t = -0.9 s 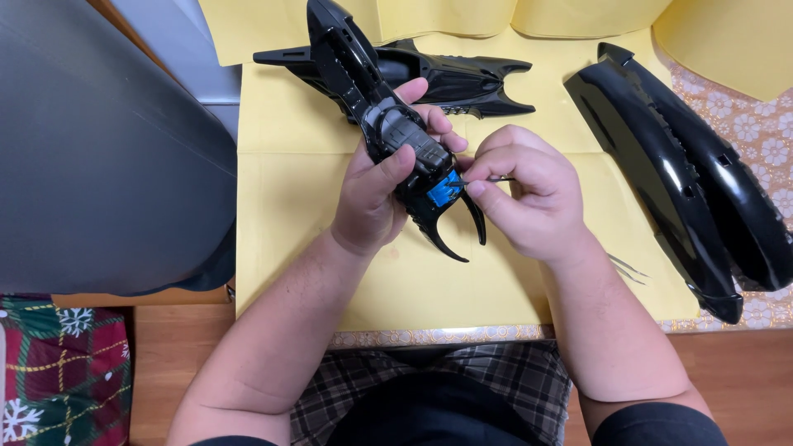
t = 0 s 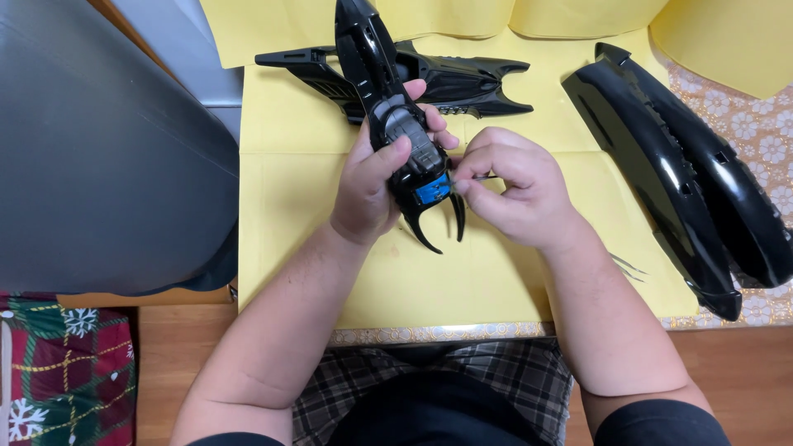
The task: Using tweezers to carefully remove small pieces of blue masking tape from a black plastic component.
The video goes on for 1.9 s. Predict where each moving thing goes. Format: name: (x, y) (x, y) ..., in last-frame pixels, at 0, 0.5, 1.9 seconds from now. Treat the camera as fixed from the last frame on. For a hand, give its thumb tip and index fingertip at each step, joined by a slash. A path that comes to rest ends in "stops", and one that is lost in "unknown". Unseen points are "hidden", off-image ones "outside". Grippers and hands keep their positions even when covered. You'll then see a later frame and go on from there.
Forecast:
thin dark metal picking tool: (486, 178) (499, 160) (454, 198)
left hand: (408, 140)/(420, 88) (421, 154)/(432, 120) (386, 111)/(411, 104)
right hand: (462, 180)/(458, 187) (475, 162)/(475, 163) (456, 200)/(450, 211)

